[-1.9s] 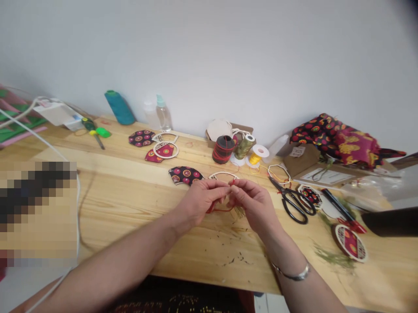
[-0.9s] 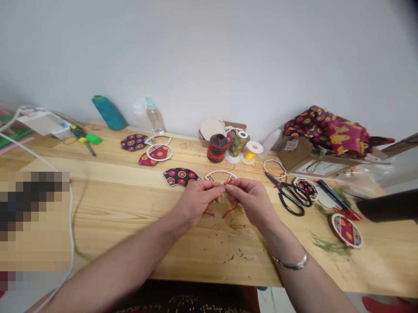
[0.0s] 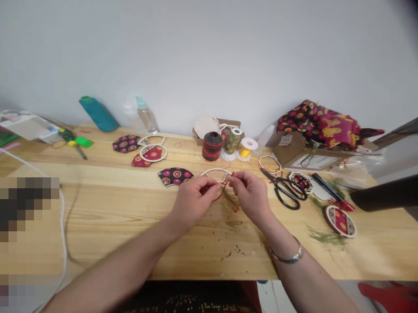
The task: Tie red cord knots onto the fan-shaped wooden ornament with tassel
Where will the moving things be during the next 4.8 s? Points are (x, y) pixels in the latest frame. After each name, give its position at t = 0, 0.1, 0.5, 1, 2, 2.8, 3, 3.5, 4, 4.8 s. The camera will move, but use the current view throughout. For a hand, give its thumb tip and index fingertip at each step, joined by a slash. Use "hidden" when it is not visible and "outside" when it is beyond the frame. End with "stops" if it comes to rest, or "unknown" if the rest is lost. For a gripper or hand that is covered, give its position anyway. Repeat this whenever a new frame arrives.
red knotted cord: (225, 183) (227, 184) (231, 187) (226, 189) (222, 191) (215, 188) (214, 188) (217, 188) (218, 190) (220, 187)
left hand: (221, 187)/(223, 189) (224, 191)/(229, 192) (226, 203)/(231, 209) (222, 188)/(225, 177) (224, 190)/(226, 191) (217, 180)/(217, 181) (216, 181)/(217, 182) (219, 182)/(218, 184) (224, 188)/(223, 190) (225, 186)/(225, 189)
right hand: (229, 176)/(229, 182) (230, 174)/(231, 183) (230, 173)/(232, 183) (222, 179)/(227, 187) (221, 183)/(226, 187) (218, 192)/(215, 194) (215, 196)/(216, 199) (224, 190)/(218, 187) (226, 185)/(219, 188) (222, 181)/(220, 182)

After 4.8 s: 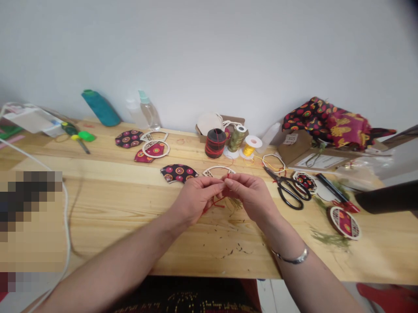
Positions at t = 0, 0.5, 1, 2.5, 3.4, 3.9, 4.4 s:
left hand: (228, 184)/(228, 187) (228, 187)/(228, 193) (229, 188)/(227, 194) (228, 185)/(223, 195) (232, 197)/(234, 204) (222, 181)/(221, 175) (228, 185)/(231, 185)
right hand: (226, 179)/(224, 180) (226, 177)/(228, 186) (229, 178)/(230, 188) (225, 183)/(229, 188) (234, 172)/(235, 182) (231, 175)/(235, 185) (225, 179)/(229, 185)

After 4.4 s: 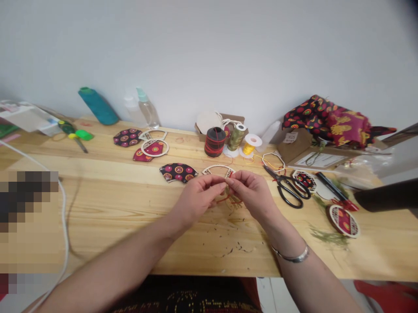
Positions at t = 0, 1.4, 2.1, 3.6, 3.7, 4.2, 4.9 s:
red knotted cord: (227, 186) (223, 184) (217, 182) (225, 185) (225, 186) (225, 187) (231, 182)
left hand: (227, 184)/(231, 184) (222, 179)/(222, 183) (220, 176)/(217, 180) (228, 184)/(226, 189) (228, 184)/(226, 189) (227, 184)/(226, 189) (230, 192)/(230, 196)
right hand: (224, 178)/(229, 184) (228, 181)/(227, 188) (213, 219)/(212, 222) (227, 179)/(229, 183) (227, 178)/(228, 183) (224, 182)/(228, 185) (232, 175)/(233, 180)

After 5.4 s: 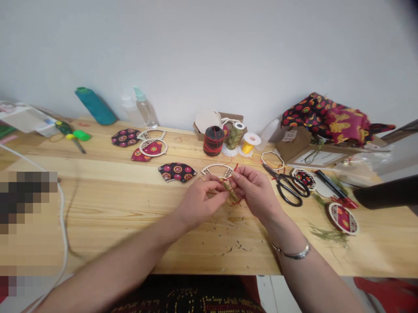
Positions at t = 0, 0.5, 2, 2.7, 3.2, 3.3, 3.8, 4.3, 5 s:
red knotted cord: (231, 183) (226, 187) (221, 181) (216, 180) (222, 183) (221, 184) (224, 184) (222, 185) (226, 183)
left hand: (226, 191)/(226, 194) (224, 183)/(229, 173) (220, 177)/(221, 181) (219, 176)/(215, 179) (223, 180)/(223, 183) (224, 181)/(224, 184) (226, 183)/(223, 191) (224, 182)/(221, 190) (224, 180)/(224, 179)
right hand: (231, 172)/(234, 179) (224, 178)/(227, 184) (227, 180)/(224, 186) (210, 215)/(214, 217) (222, 177)/(222, 177) (222, 178)/(223, 179) (224, 177)/(227, 182) (222, 180)/(226, 184) (230, 175)/(231, 181)

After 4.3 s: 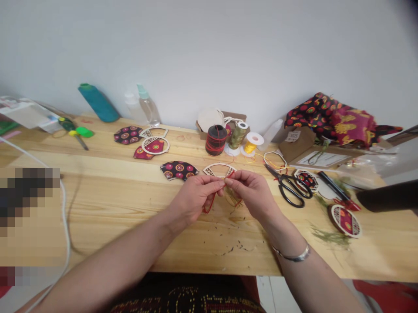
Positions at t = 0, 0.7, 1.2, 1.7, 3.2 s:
red knotted cord: (224, 184) (229, 182) (232, 182) (231, 183) (229, 188)
left hand: (227, 182)/(224, 189) (226, 180)/(226, 178) (233, 194)/(232, 201) (215, 181)/(219, 175) (230, 188)/(231, 188)
right hand: (225, 180)/(228, 183) (233, 174)/(234, 181) (233, 172)/(236, 181) (232, 173)/(236, 182) (228, 182)/(232, 188)

